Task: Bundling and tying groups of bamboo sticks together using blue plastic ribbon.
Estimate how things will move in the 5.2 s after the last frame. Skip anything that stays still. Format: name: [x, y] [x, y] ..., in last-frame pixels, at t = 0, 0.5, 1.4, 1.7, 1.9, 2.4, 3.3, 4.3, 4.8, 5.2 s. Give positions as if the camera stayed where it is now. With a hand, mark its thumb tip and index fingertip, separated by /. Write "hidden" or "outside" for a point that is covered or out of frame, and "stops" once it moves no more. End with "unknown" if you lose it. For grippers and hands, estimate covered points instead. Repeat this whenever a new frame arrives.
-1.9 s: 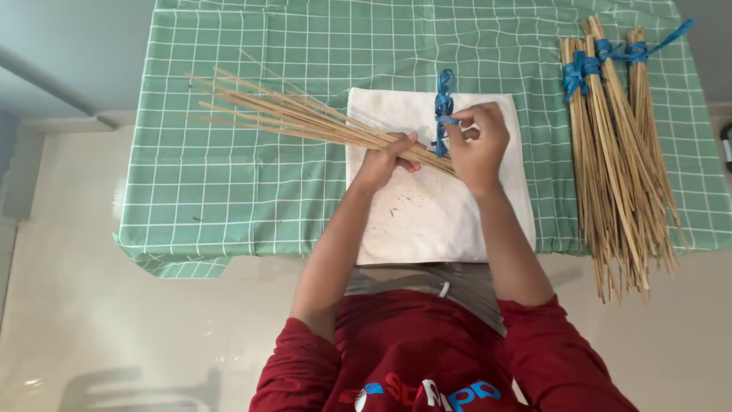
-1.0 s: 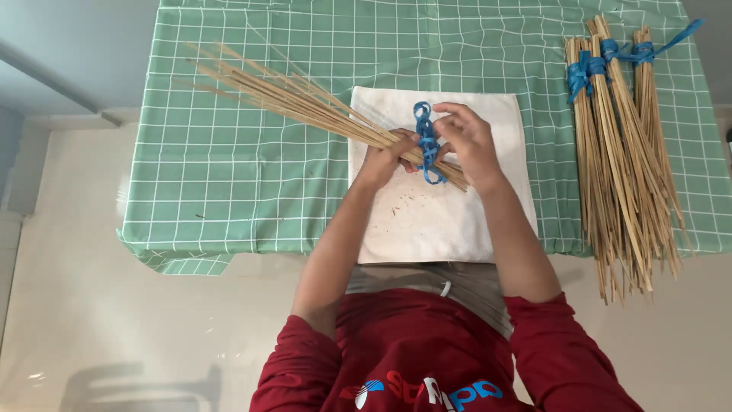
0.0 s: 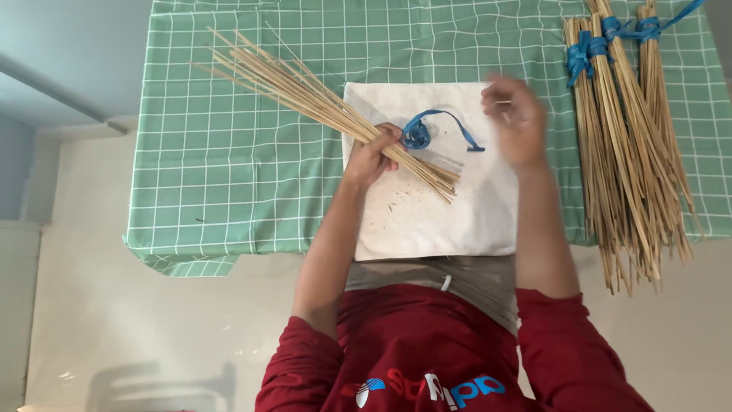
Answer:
bundle of bamboo sticks: [337, 116] [337, 119] [327, 125] [329, 127] [329, 124] [332, 119] [333, 127] [327, 133] [339, 132] [348, 130]
blue plastic ribbon: [419, 134] [435, 127] [481, 122] [517, 126] [493, 122] [469, 106] [518, 78] [449, 85] [445, 92] [450, 96]
left hand: [393, 136]/[399, 134] [392, 132]/[395, 134] [369, 123]/[375, 122] [369, 122]/[377, 124] [375, 125]/[382, 127] [383, 128]/[388, 126] [395, 124]/[405, 133] [394, 115]/[400, 111] [385, 116]/[390, 117] [394, 127]/[402, 129]
right hand: [481, 107]/[488, 81] [457, 123]/[457, 123] [609, 88]/[611, 108] [644, 97]/[640, 91] [574, 104]/[587, 95] [507, 118]/[519, 90] [595, 26]/[633, 43] [403, 152]/[404, 149] [430, 142]/[431, 145] [440, 119]/[445, 119]

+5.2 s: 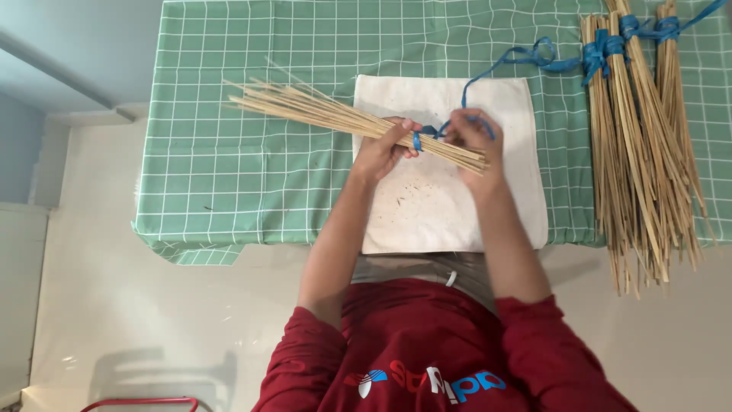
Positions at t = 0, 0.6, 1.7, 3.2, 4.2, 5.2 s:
bundle of bamboo sticks: [360, 124] [348, 124] [362, 124] [357, 64] [416, 54] [352, 121]
blue plastic ribbon: [465, 92] [458, 89] [470, 97] [485, 92] [414, 152] [452, 134]
left hand: [407, 121]/[415, 124] [402, 108]/[408, 110] [403, 120]/[411, 127] [445, 142]/[440, 136] [404, 168]/[404, 153] [474, 64]/[471, 26]
right hand: [454, 114]/[459, 115] [430, 167]/[438, 163] [432, 162]/[448, 156] [436, 135]/[441, 130] [473, 132]/[474, 135] [436, 159]/[438, 153]

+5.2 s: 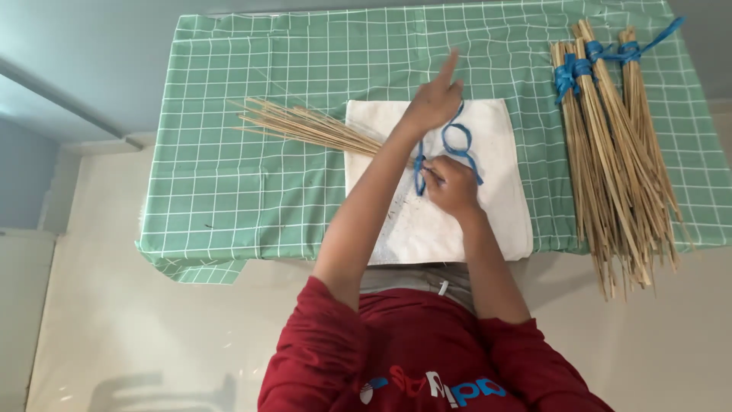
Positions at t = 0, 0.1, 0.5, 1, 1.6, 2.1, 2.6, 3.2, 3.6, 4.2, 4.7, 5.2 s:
bundle of bamboo sticks: [347, 138] [345, 133] [334, 110] [326, 105] [423, 76] [370, 87] [325, 129] [333, 112] [358, 102] [323, 154] [358, 101] [348, 119]
blue plastic ribbon: [440, 149] [442, 147] [435, 140] [438, 160] [434, 169] [395, 151] [375, 128] [420, 160] [406, 132] [404, 118] [441, 136] [432, 152]
left hand: [458, 85]/[454, 51] [455, 87]/[457, 49] [381, 181]/[393, 181] [426, 157]/[438, 165] [408, 204]/[420, 207] [365, 147]/[365, 145] [415, 155]/[421, 157] [379, 172]/[384, 163] [347, 144]/[360, 145] [417, 136]/[404, 116] [334, 157]/[336, 144] [381, 149]/[390, 140]
right hand: [427, 172]/[428, 166] [432, 172]/[431, 165] [435, 168]/[435, 164] [438, 180]/[446, 175] [465, 153]/[474, 147] [440, 159]/[440, 155] [415, 178]/[414, 172] [424, 180]/[425, 168] [437, 172]/[437, 162] [422, 188]/[417, 180] [445, 171]/[444, 161] [436, 175]/[439, 167]

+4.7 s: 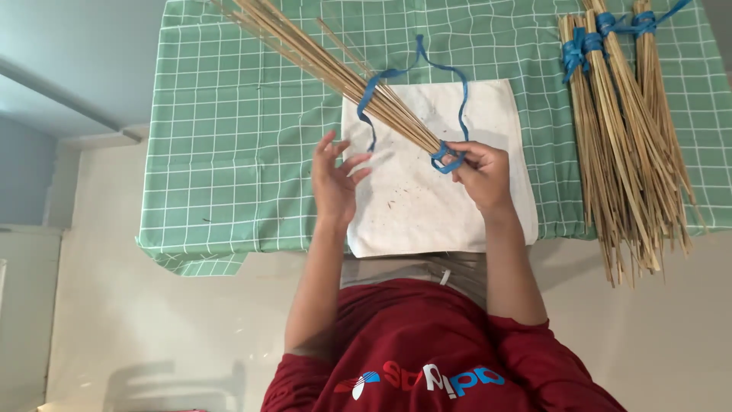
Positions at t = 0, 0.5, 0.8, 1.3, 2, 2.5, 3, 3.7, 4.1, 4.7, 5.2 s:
bundle of bamboo sticks: [352, 87] [343, 106] [352, 87] [337, 98] [407, 72] [357, 86] [317, 125] [358, 81] [345, 121] [332, 113] [397, 78]
blue plastic ribbon: [440, 120] [431, 138] [437, 142] [433, 157] [432, 153] [410, 148] [410, 139] [407, 154] [446, 152] [418, 147] [436, 146]
left hand: [329, 147]/[331, 133] [376, 137]/[386, 128] [354, 146]/[361, 135] [421, 154]/[434, 158] [429, 184]/[420, 200] [369, 134]/[375, 141] [416, 140]/[424, 134] [410, 188]/[414, 192] [438, 137]/[466, 125] [429, 112]/[435, 90] [410, 129]/[428, 143]
right hand: [445, 157]/[445, 147] [437, 162]/[440, 154] [441, 166]/[442, 155] [444, 176]/[441, 152] [455, 152]/[463, 133] [436, 152]/[437, 129] [423, 166]/[412, 162] [451, 158]/[440, 135] [431, 173]/[426, 164] [438, 171]/[425, 146] [457, 162]/[455, 136]

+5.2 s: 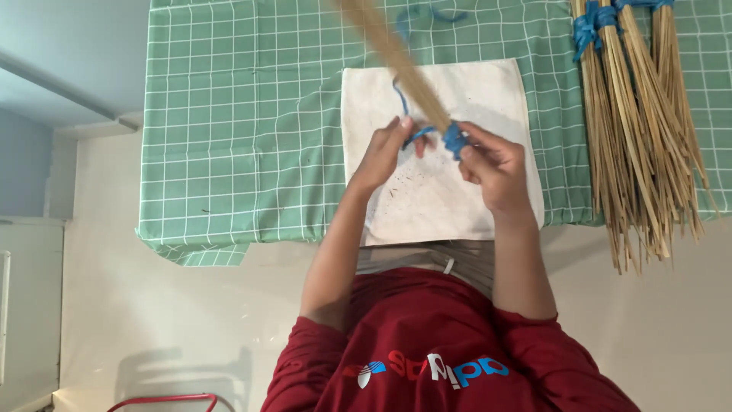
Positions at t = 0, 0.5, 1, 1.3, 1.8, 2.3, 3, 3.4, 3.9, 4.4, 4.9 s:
bundle of bamboo sticks: [400, 63] [430, 55] [336, 102] [344, 113] [349, 176] [353, 175] [348, 177] [345, 174] [346, 175] [356, 176] [375, 164]
blue plastic ribbon: [440, 134] [426, 122] [417, 84] [467, 152] [449, 168] [451, 179] [453, 184] [447, 179] [450, 178] [452, 174] [448, 142]
left hand: [414, 116]/[432, 131] [387, 131]/[388, 128] [431, 176]/[450, 132] [450, 142]/[462, 131] [404, 185]/[440, 177] [401, 186]/[432, 177] [402, 171]/[411, 169] [397, 167]/[406, 167] [398, 168]/[406, 165] [402, 170]/[410, 164] [431, 157]/[434, 123]
right hand: [463, 150]/[461, 124] [477, 133]/[477, 109] [427, 172]/[419, 167] [436, 170]/[436, 179] [453, 183]/[442, 169] [465, 180]/[452, 158] [467, 184]/[454, 170] [460, 176]/[449, 166] [473, 167]/[460, 150] [480, 153]/[456, 132] [466, 132]/[459, 112]

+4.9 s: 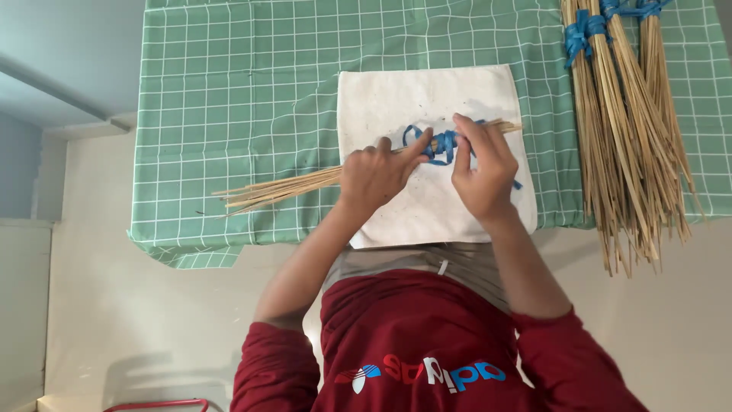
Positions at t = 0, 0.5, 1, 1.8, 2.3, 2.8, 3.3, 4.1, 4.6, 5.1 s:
bundle of bamboo sticks: [368, 166] [384, 171] [383, 172] [387, 166] [396, 153] [394, 136] [366, 140] [412, 159] [417, 177] [409, 174]
blue plastic ribbon: [440, 144] [445, 146] [421, 147] [419, 152] [430, 139] [425, 123] [423, 123] [458, 150] [477, 146] [523, 128]
left hand: [424, 159]/[427, 125] [416, 160]/[449, 145] [430, 169]/[441, 147] [429, 172]/[444, 143] [423, 155]/[433, 121] [418, 136]/[408, 90] [389, 127]/[379, 97] [431, 157]/[435, 138] [432, 170]/[439, 158] [428, 169]/[438, 158]
right hand: [459, 135]/[451, 115] [461, 148]/[475, 144] [436, 162]/[447, 161] [466, 138]/[456, 136] [499, 149]/[499, 161] [489, 169]/[486, 163] [541, 179]/[541, 176] [441, 169]/[464, 135] [433, 177]/[432, 155] [482, 145]/[474, 131]

